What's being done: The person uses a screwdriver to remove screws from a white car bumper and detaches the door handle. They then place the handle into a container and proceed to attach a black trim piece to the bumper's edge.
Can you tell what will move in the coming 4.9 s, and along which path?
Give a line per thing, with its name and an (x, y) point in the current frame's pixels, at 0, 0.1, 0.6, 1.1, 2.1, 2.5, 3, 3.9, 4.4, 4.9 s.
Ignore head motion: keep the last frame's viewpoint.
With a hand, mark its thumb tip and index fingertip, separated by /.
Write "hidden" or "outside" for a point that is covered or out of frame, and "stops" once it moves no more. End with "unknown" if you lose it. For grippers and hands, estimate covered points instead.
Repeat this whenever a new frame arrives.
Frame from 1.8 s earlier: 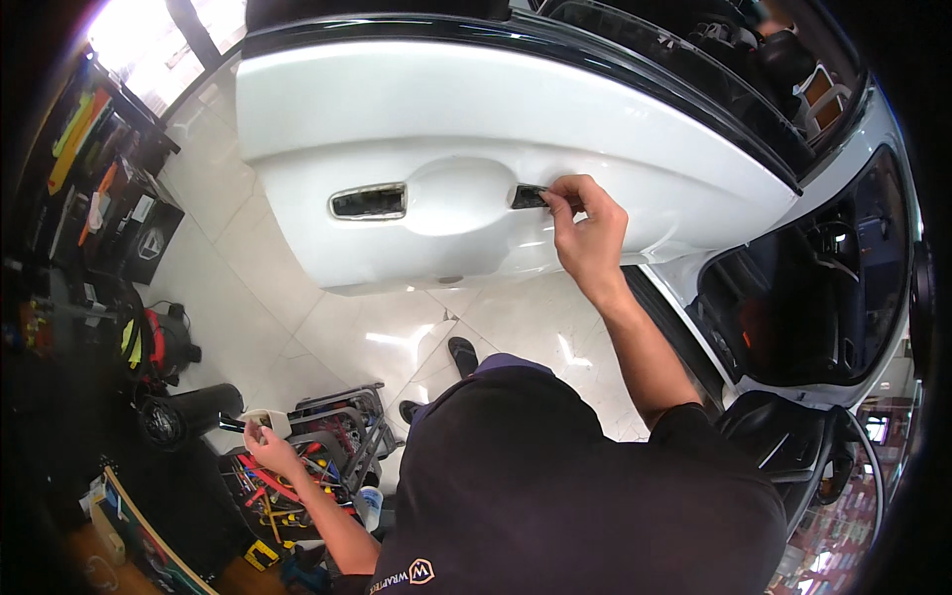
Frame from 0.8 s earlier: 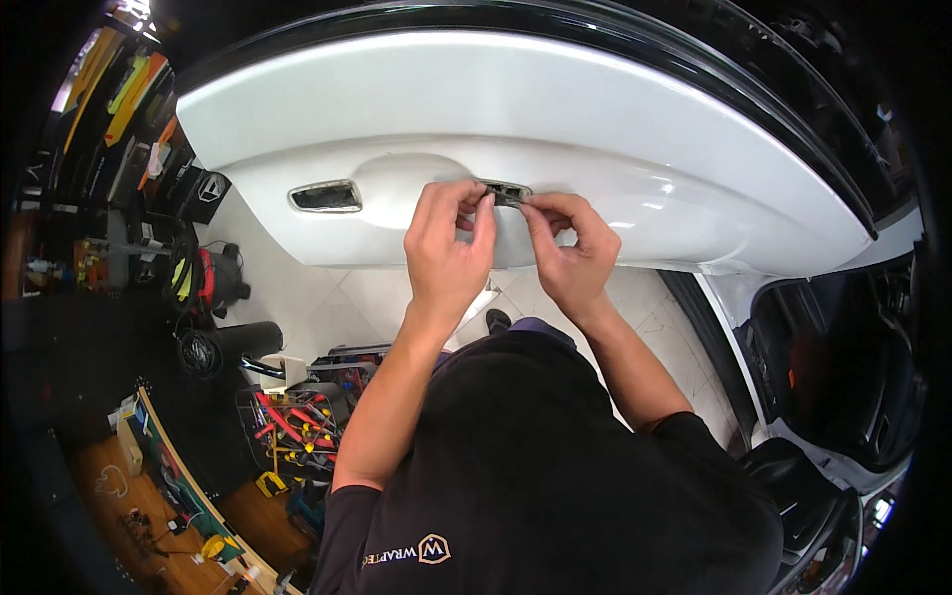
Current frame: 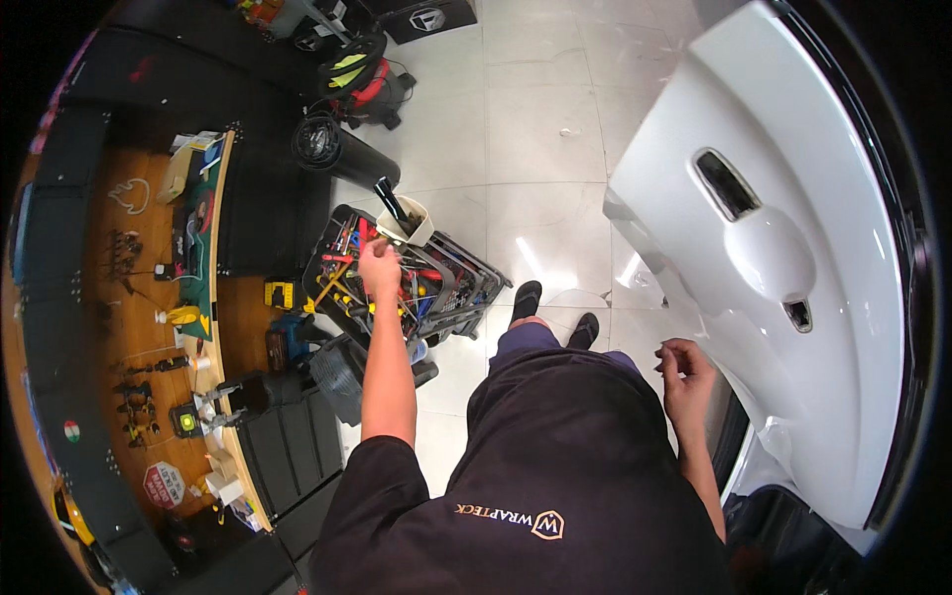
white car door: (796, 268) (796, 268) (796, 268) (796, 268) (796, 268) (796, 268) (796, 268) (820, 291) (764, 216) (778, 242)
left hand: (394, 242)/(390, 237) (390, 232)/(384, 227) (431, 192)/(429, 195) (696, 233)/(695, 214) (767, 330)/(787, 311) (769, 326)/(784, 308) (758, 324)/(782, 306) (601, 196)/(637, 219) (588, 224)/(626, 242) (620, 218)/(638, 246)
right hand: (669, 351)/(667, 347) (652, 343)/(651, 339) (711, 326)/(708, 323) (680, 323)/(674, 320) (720, 386)/(719, 375) (731, 399)/(731, 387) (702, 430)/(701, 420) (592, 391)/(587, 388) (580, 418)/(577, 419) (567, 407)/(563, 407)

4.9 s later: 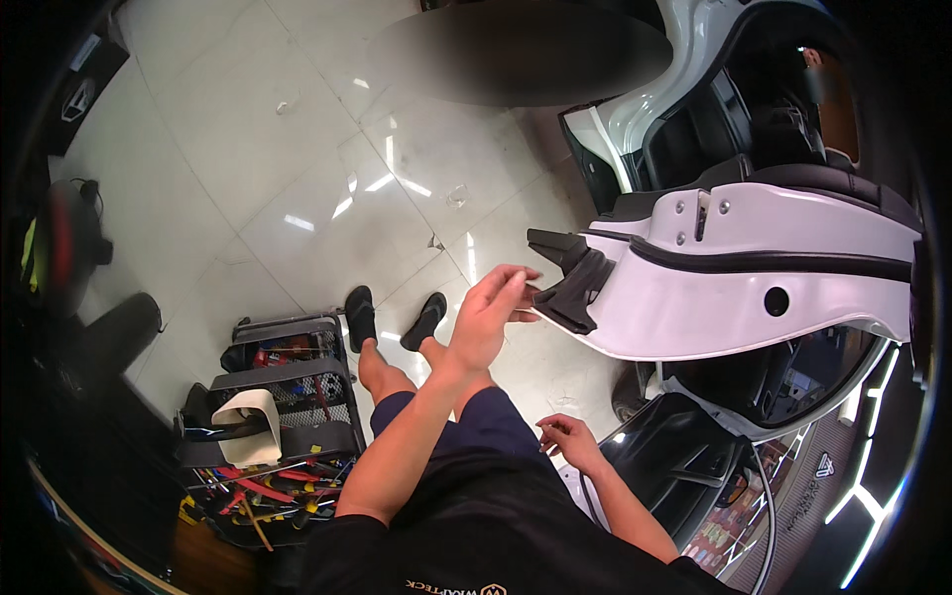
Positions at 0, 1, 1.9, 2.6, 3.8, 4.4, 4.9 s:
white car door: (759, 268) (729, 380) (726, 371) (702, 363) (601, 261) stops
curved black trim piece: (573, 283) (573, 297) (591, 264) (595, 274) (564, 274) (579, 293) (576, 273)
left hand: (518, 272)/(545, 280) (565, 282)/(536, 294) (528, 338)/(570, 318) (541, 287)/(551, 313) (565, 302)/(581, 292) (562, 300)/(578, 306) (567, 313)/(586, 300)
right hand: (546, 428)/(539, 426) (509, 387)/(505, 388) (349, 357)/(346, 351) (466, 362)/(460, 346) (576, 339)/(572, 339) (578, 347)/(571, 344) (569, 332)/(571, 335)

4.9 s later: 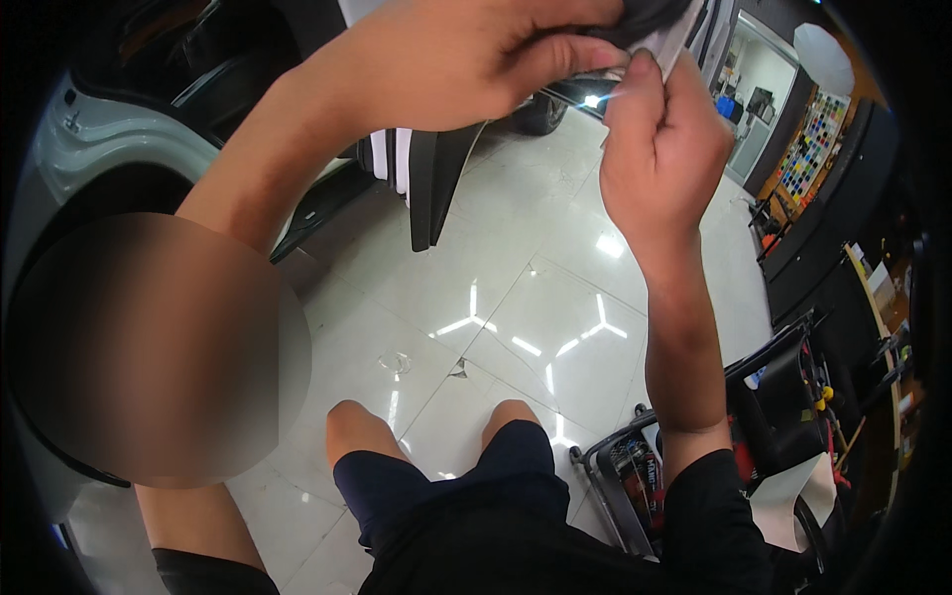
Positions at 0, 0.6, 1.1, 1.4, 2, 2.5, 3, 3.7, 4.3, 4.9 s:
white car door: (431, 30) (431, 30) outside (483, 4) (401, 21) outside outside (471, 110) stops
curved black trim piece: (506, 82) (525, 71) (533, 73) (527, 66) (460, 92) (517, 74) (525, 86) (510, 156) (525, 176) (522, 177)
left hand: (613, 53)/(563, 36) (527, 64)/(510, 27) (447, 127)/(421, 128) (426, 130)/(414, 132) (419, 155)/(408, 149) (416, 154)/(404, 157) (419, 182)/(418, 188) (437, 254)/(443, 255) (444, 247)/(441, 222) (439, 234)/(439, 229)
right hand: (629, 59)/(623, 64) (612, 127)/(615, 131) (550, 347)/(551, 349) (540, 309)/(536, 307) (424, 202)/(453, 138) (467, 156)/(531, 98) (724, 49)/(694, 44) (798, 75)/(794, 57) (861, 114)/(834, 76) (849, 97)/(840, 84)

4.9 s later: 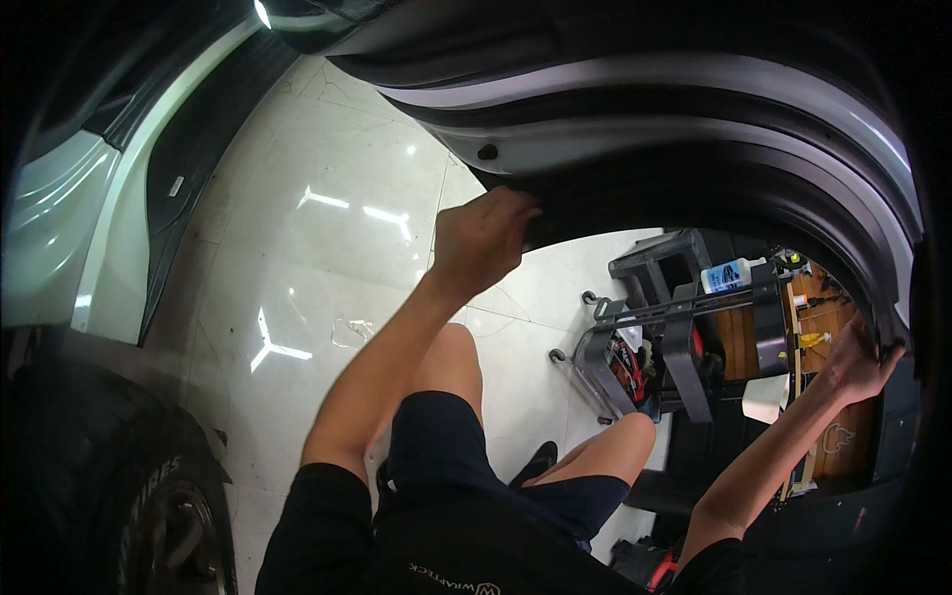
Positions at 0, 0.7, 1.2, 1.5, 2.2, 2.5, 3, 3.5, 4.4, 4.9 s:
curved black trim piece: (707, 193) (757, 194) (761, 189) (790, 218) (889, 336) (879, 323) hidden hidden hidden hidden
left hand: (527, 210)/(530, 203) (510, 219)/(497, 202) (511, 218)/(501, 213) (484, 232)/(483, 205) (852, 315)/(892, 332) (856, 332)/(897, 327) unknown

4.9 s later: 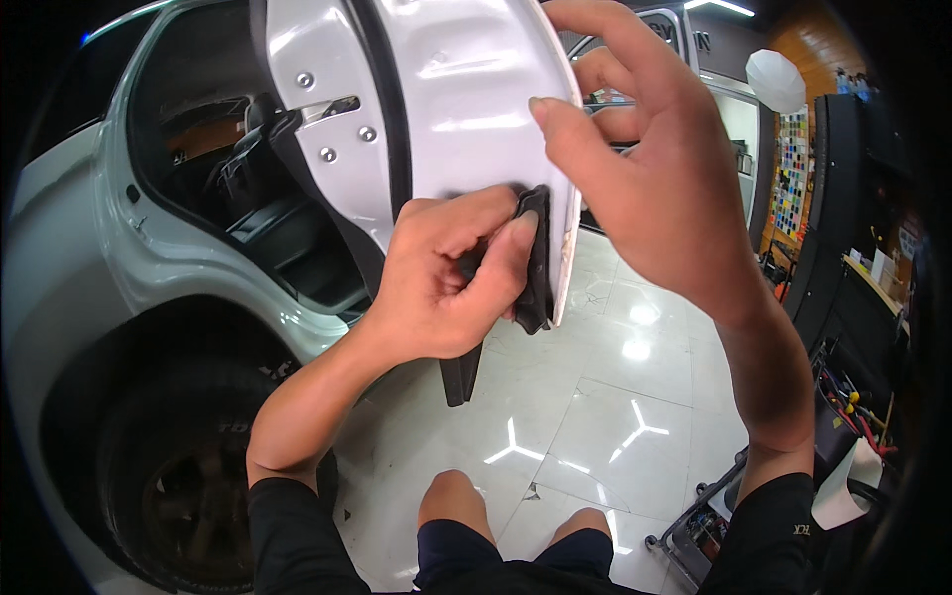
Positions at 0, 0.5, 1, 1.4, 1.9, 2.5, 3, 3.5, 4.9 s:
white car door: (416, 104) (395, 92) (429, 101) (445, 98) (433, 103) (411, 106) stops
curved black trim piece: (524, 283) (521, 274) (550, 262) (564, 257) (564, 265) (529, 275) (543, 290) (537, 296) (464, 282)
left hand: (524, 225)/(502, 269) (510, 215)/(498, 266) (569, 281)/(523, 269) (569, 272)/(542, 254) (565, 251)/(531, 271) (513, 239)/(509, 260) (536, 242)/(557, 233) (532, 253)/(554, 233) (508, 305)/(480, 279)
right hand: (561, 97)/(537, 31) (564, 107)/(548, 47) (570, 98)/(557, 47) (584, 98)/(575, 43) (577, 102)/(571, 51) (568, 119)/(511, 40) (570, 217)/(563, 205) (580, 225)/(574, 211) (470, 223)/(433, 220)

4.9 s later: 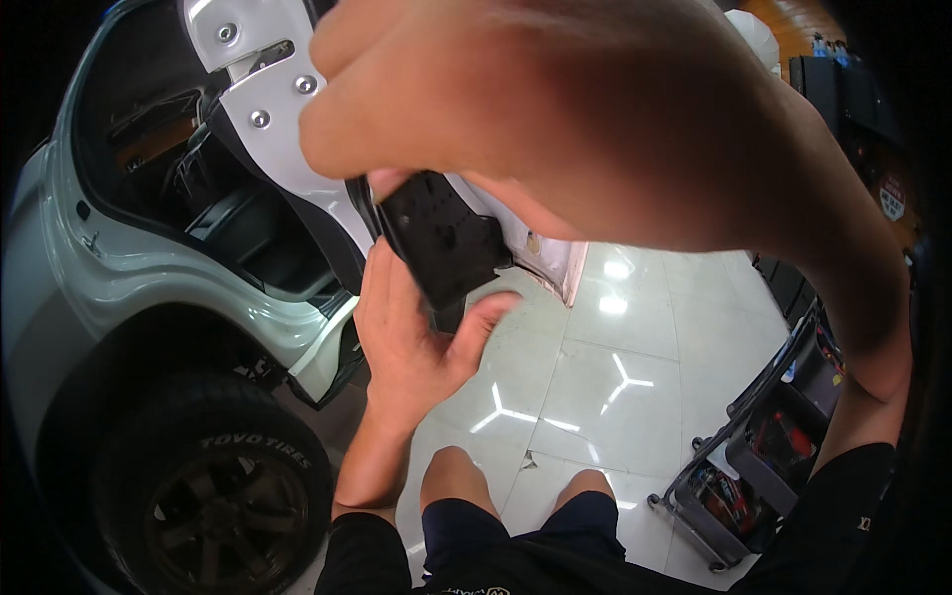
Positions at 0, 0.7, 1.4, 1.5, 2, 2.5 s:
curved black trim piece: (446, 260) (422, 259) (401, 266) (436, 266) (438, 267) (456, 254)
left hand: (498, 280)/(461, 253) (447, 252)/(445, 249) (422, 342)/(405, 301) (451, 337)/(418, 290) (426, 317)/(413, 286) (408, 302)/(408, 296)
right hand: (452, 185)/(402, 185) (399, 206)/(341, 208) (463, 143)/(383, 139) (489, 131)/(406, 121) (600, 133)/(512, 96) (672, 183)/(611, 111)

